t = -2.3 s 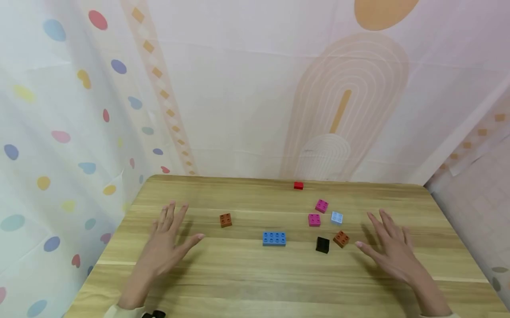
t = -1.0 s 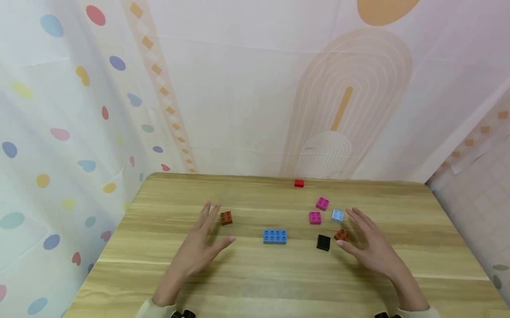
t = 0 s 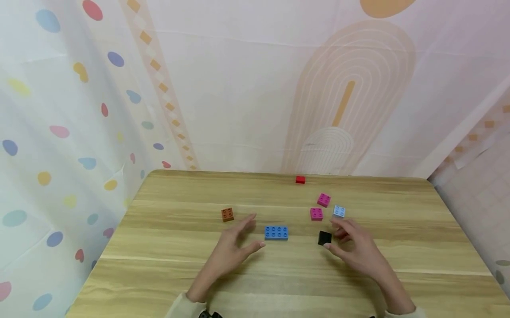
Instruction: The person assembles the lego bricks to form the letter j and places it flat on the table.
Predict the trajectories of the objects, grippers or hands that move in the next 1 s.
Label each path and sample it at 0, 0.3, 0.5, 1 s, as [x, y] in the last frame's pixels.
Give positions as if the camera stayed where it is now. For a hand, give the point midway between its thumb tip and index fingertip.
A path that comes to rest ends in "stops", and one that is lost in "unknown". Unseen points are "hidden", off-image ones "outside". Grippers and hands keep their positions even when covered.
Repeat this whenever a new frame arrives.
left hand: [249, 227] [254, 229] [257, 230] [260, 231]

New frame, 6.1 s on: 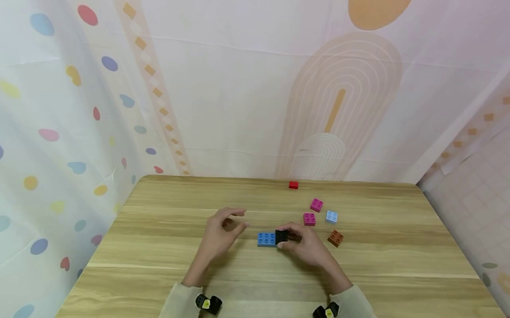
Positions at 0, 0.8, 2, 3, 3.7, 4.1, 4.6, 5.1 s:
brown square lego brick: [220, 219] [219, 218] [225, 222] [237, 226] [244, 228] [249, 230] [254, 232] [256, 235]
left hand: [236, 217] [218, 213] [219, 221] [232, 226] [239, 228] [243, 229] [248, 232] [251, 234]

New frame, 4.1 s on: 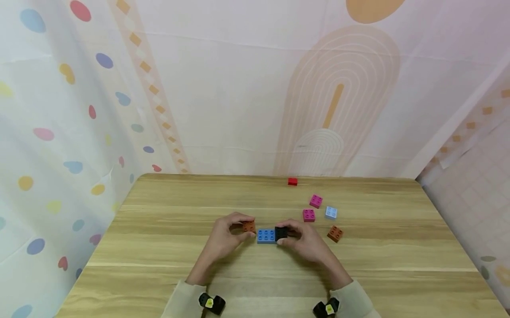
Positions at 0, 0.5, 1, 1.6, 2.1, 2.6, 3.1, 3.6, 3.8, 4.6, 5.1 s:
brown square lego brick: [249, 227] [253, 230] [256, 232] [257, 234] [256, 234] [257, 235] [255, 238] stops
left hand: [243, 227] [248, 229] [250, 232] [252, 233] [252, 233] [254, 235] [262, 239] stops
right hand: [265, 233] [265, 233] [265, 233] [265, 233] [265, 233] [265, 233] [264, 237] [265, 240] [265, 241] [271, 234] [290, 224]

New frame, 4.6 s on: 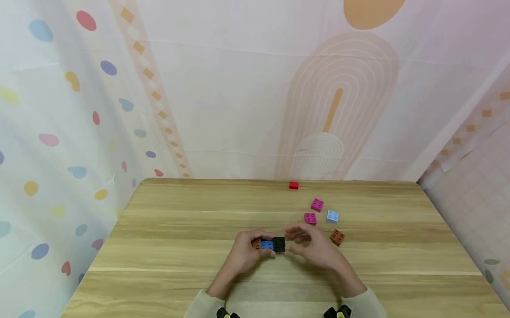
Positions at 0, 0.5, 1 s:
right hand: [273, 237] [292, 227] [309, 223]

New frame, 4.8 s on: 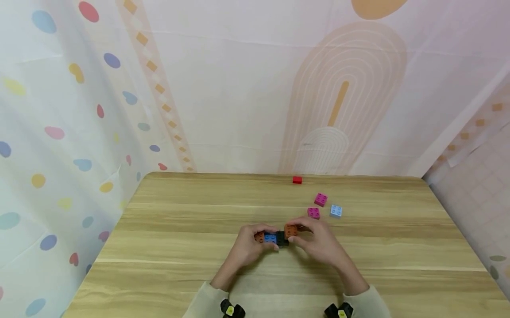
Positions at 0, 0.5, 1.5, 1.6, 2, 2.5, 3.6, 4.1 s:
brown square lego brick: [291, 231] [285, 232] [282, 235] stops
right hand: [275, 230] [269, 232] [267, 234] [267, 234] [268, 235] [267, 235] [279, 220] [296, 210]

